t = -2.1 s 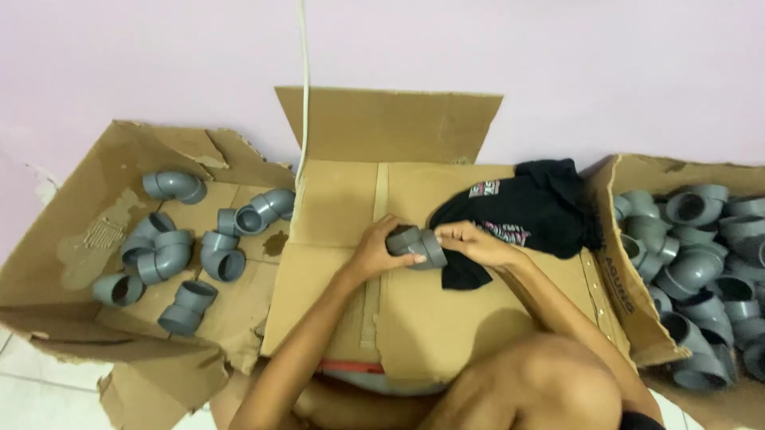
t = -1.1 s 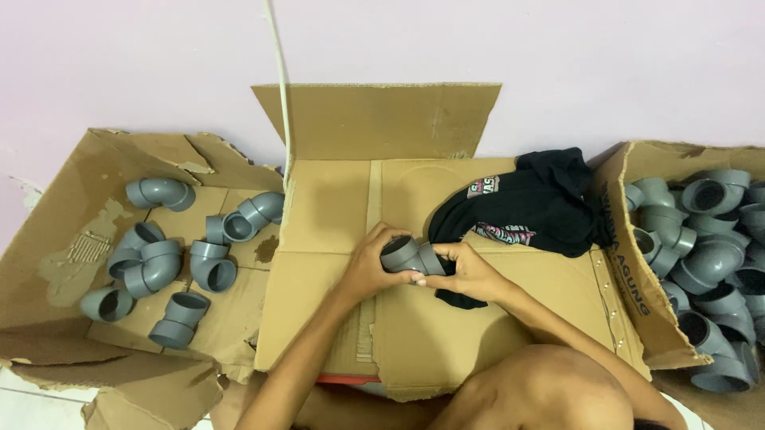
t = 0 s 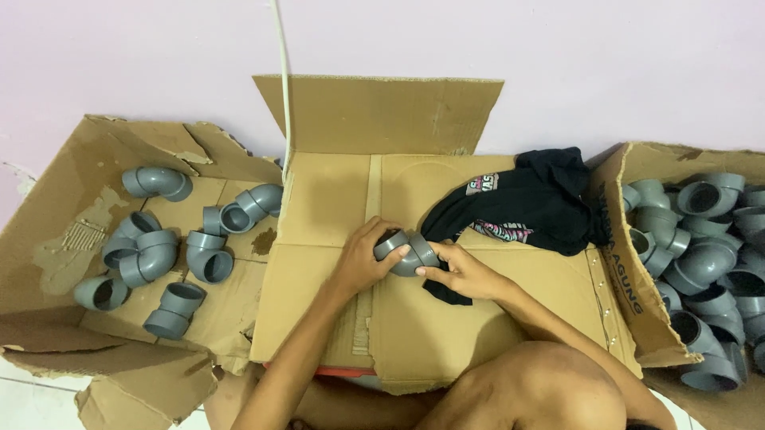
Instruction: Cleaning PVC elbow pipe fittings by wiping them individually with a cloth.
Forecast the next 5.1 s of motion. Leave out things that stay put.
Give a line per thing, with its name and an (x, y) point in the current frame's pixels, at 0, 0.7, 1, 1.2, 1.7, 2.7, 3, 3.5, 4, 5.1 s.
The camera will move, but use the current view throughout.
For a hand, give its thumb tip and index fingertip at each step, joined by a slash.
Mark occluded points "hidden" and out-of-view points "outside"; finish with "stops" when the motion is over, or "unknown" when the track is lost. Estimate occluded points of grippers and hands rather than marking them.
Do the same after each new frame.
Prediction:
gray PVC elbow fitting: (406, 253) (409, 256) (405, 253) (399, 246) (394, 234) (407, 235) (408, 234) (402, 235) (410, 237) (416, 245)
left hand: (410, 249)/(402, 231) (413, 253)/(405, 233) (410, 251)/(401, 224) (410, 255)/(386, 210) (399, 238)/(382, 202) (419, 258)/(401, 205) (418, 266)/(400, 231) (394, 233)/(394, 213) (410, 265)/(405, 213) (415, 273)/(408, 224)
right hand: (424, 272)/(411, 268) (421, 274)/(412, 264) (418, 278)/(413, 263) (420, 271)/(416, 249) (432, 245)/(430, 225) (422, 261)/(428, 210) (422, 252)/(427, 215) (421, 261)/(418, 224) (431, 254)/(432, 209) (426, 261)/(427, 219)

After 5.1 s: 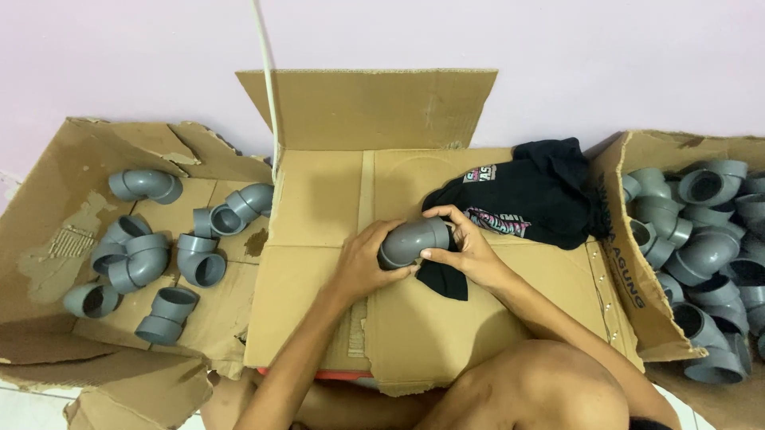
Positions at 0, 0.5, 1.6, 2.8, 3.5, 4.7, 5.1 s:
gray PVC elbow fitting: (414, 241) (416, 239) (414, 241) (399, 236) (402, 231) (405, 233) (412, 234)
left hand: (413, 270)/(406, 220) (416, 269)/(405, 224) (413, 271)/(405, 223) (411, 261)/(387, 201) (409, 270)/(388, 214) (407, 252)/(392, 211) (410, 259)/(387, 203)
right hand: (425, 257)/(425, 214) (424, 257)/(426, 203) (423, 262)/(418, 214) (420, 266)/(418, 206) (429, 247)/(440, 207) (425, 252)/(426, 203) (432, 248)/(429, 205)

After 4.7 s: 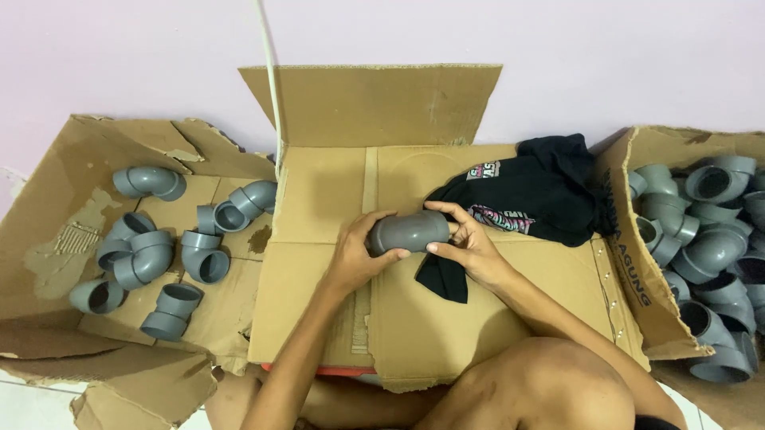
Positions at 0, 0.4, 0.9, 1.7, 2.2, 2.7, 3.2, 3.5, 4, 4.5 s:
left hand: (411, 251)/(396, 210) (413, 258)/(391, 202) (409, 250)/(400, 222) (412, 252)/(386, 224) (412, 255)/(397, 214) (405, 241)/(390, 212) (404, 252)/(390, 208) (407, 261)/(401, 212) (418, 265)/(407, 215) (417, 263)/(405, 213)
right hand: (429, 251)/(429, 202) (436, 247)/(433, 204) (423, 268)/(409, 225) (422, 259)/(423, 204) (422, 257)/(423, 202) (427, 253)/(429, 197) (422, 262)/(421, 206) (441, 238)/(434, 200) (424, 256)/(425, 202) (423, 250)/(434, 196)

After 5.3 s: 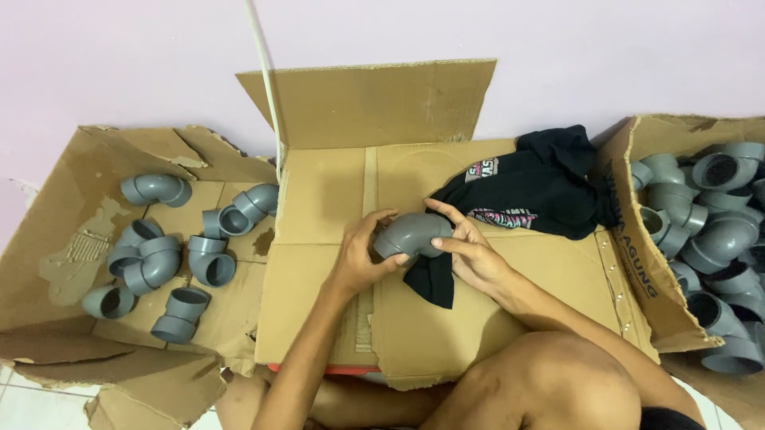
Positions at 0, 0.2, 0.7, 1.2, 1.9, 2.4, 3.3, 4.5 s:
gray PVC elbow fitting: (412, 234) (416, 233) (414, 232) (416, 233) (416, 240) (412, 245) (415, 247) (412, 255)
left hand: (412, 259)/(398, 212) (412, 261)/(400, 223) (411, 254)/(398, 218) (416, 259)/(399, 223) (411, 259)/(389, 246) (421, 275)/(415, 213) (419, 297)/(413, 219) (417, 308)/(415, 218)
right hand: (435, 242)/(429, 201) (434, 246)/(431, 202) (428, 249)/(422, 203) (428, 246)/(432, 206) (444, 220)/(435, 208) (435, 237)/(424, 204) (432, 235)/(421, 210) (428, 254)/(413, 211)

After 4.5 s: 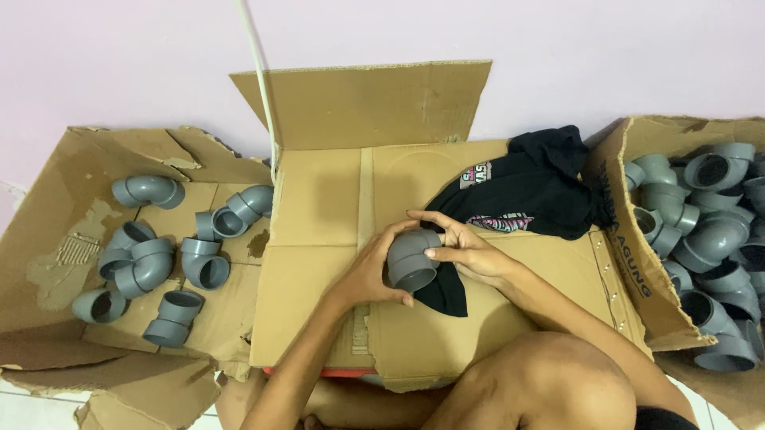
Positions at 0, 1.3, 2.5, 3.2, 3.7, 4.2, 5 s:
gray PVC elbow fitting: (412, 258) (407, 250) (401, 241) (407, 246) (398, 239) (397, 239) (386, 228)
left hand: (418, 311)/(414, 220) (422, 302)/(409, 213) (407, 288)/(402, 208) (416, 286)/(408, 216) (387, 272)/(399, 210) (406, 276)/(397, 210) (423, 268)/(382, 203)
right hand: (428, 256)/(413, 213) (426, 244)/(417, 209) (424, 244)/(417, 205) (423, 235)/(410, 209) (420, 249)/(410, 209) (420, 247)/(413, 205) (410, 270)/(391, 243)

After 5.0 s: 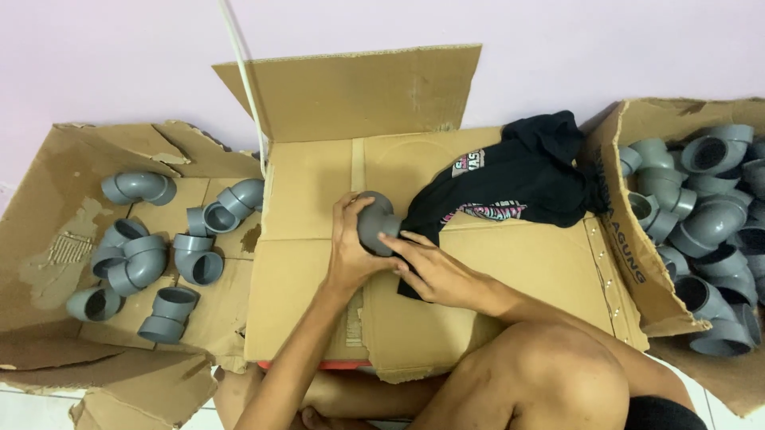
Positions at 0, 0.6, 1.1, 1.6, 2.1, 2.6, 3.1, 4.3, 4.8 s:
gray PVC elbow fitting: (378, 223) (381, 232) (379, 242) (397, 246) (534, 202) (734, 205) (701, 235) hidden hidden
left hand: (415, 263)/(374, 198) (410, 260)/(366, 202) (366, 210)/(355, 236) (382, 223)/(377, 232) (528, 189)/(520, 191) (710, 202)/(708, 188) (704, 229)/(669, 219) (383, 273)/(359, 307) (211, 339)/(212, 331)
right hand: (403, 265)/(383, 239) (398, 270)/(388, 210) (424, 224)/(422, 196) (417, 266)/(417, 234) (539, 232)/(546, 182) (749, 226)/(749, 214) (715, 247)/(716, 244) (614, 335)/(608, 337) (300, 352)/(304, 341)

